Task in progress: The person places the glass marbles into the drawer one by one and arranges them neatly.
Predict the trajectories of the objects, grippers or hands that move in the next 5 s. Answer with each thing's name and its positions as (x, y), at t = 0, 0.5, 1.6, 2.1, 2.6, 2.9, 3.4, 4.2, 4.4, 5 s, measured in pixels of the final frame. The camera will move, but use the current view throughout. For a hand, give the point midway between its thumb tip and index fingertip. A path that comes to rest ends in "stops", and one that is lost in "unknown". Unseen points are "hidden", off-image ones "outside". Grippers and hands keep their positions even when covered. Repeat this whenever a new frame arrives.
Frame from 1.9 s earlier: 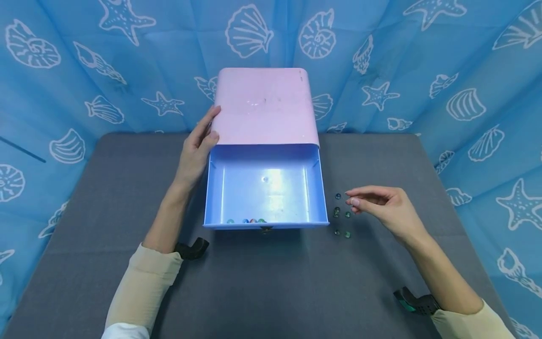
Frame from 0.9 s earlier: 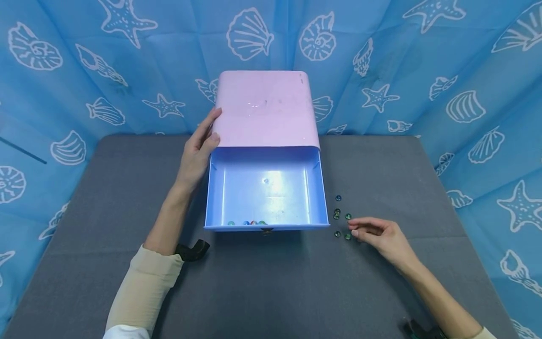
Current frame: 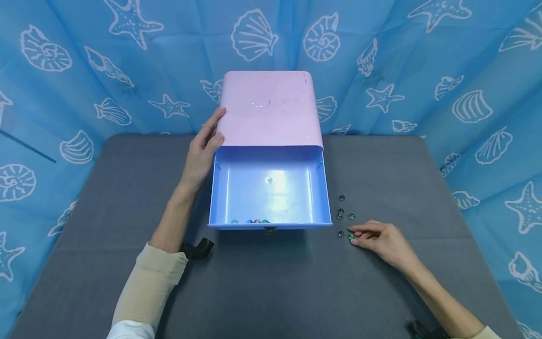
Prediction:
green glass marble: (351, 236) (350, 234) (351, 205) (345, 192) (338, 181) (333, 177) (323, 170) (291, 159) (284, 159) (265, 159)
right hand: (356, 236) (356, 233) (357, 204) (351, 192) (344, 183) (339, 179) (330, 172) (298, 162) (291, 161) (270, 162)

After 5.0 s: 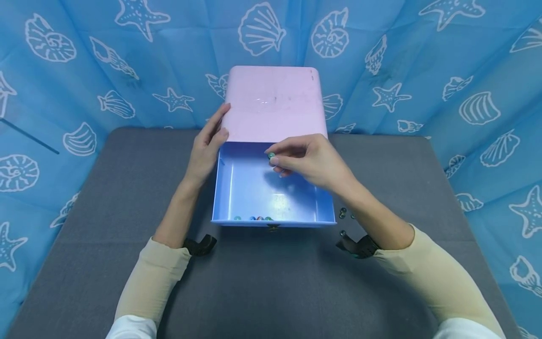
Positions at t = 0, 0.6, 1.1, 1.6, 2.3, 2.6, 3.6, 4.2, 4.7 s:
green glass marble: (272, 156) (262, 169) (261, 173) (244, 218) stops
right hand: (276, 159) (267, 171) (268, 174) (268, 173) (279, 159) (294, 159) (342, 163) (353, 181) (357, 197)

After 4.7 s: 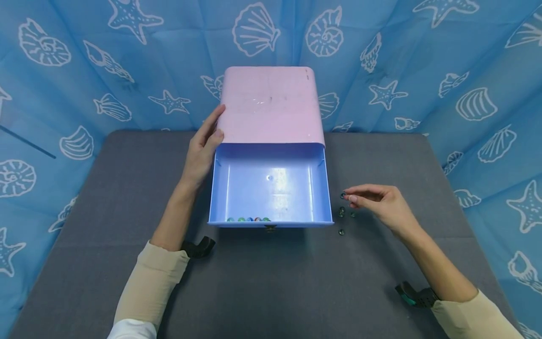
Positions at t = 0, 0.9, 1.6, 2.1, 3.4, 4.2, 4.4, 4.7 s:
green glass marble: (352, 215) (352, 215) (353, 214) (351, 211) (350, 196) (343, 180) (340, 177) (335, 171)
right hand: (355, 196) (360, 207) (358, 212) (357, 211) (357, 195) (352, 180) (349, 176) (343, 170)

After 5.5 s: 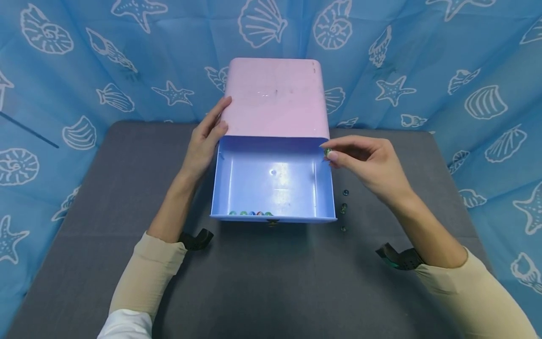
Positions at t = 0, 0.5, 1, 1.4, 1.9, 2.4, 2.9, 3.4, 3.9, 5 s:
green glass marble: (327, 152) (307, 150) (283, 152) (271, 152) (262, 161) (261, 166) (260, 172) (236, 209) stops
right hand: (334, 153) (313, 151) (288, 152) (275, 154) (267, 165) (267, 168) (267, 168) (273, 164) (293, 157) (341, 164)

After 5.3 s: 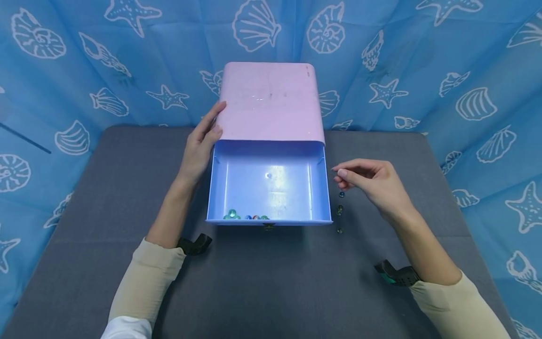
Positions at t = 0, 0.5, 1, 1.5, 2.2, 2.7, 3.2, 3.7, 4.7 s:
blue glass marble: (341, 194) (341, 194) (341, 194) (341, 194) (342, 194) (341, 192) (342, 188) (342, 181) (341, 171)
right hand: (343, 171) (346, 179) (347, 182) (349, 187) (346, 194) (345, 192) (346, 187) (346, 180) (346, 170)

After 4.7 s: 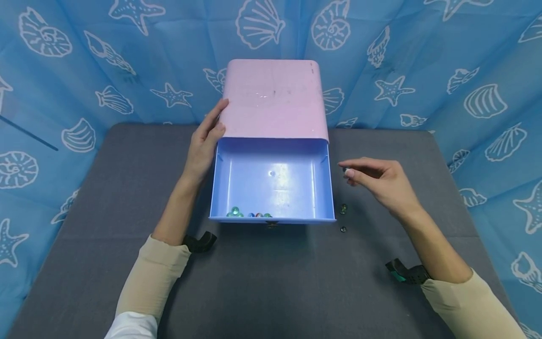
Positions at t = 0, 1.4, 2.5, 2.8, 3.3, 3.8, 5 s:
blue glass marble: (345, 169) (323, 164) (280, 163) (270, 163) (261, 165) (257, 171) (245, 214)
right hand: (350, 169) (330, 166) (286, 164) (276, 166) (266, 168) (264, 173) (268, 170)

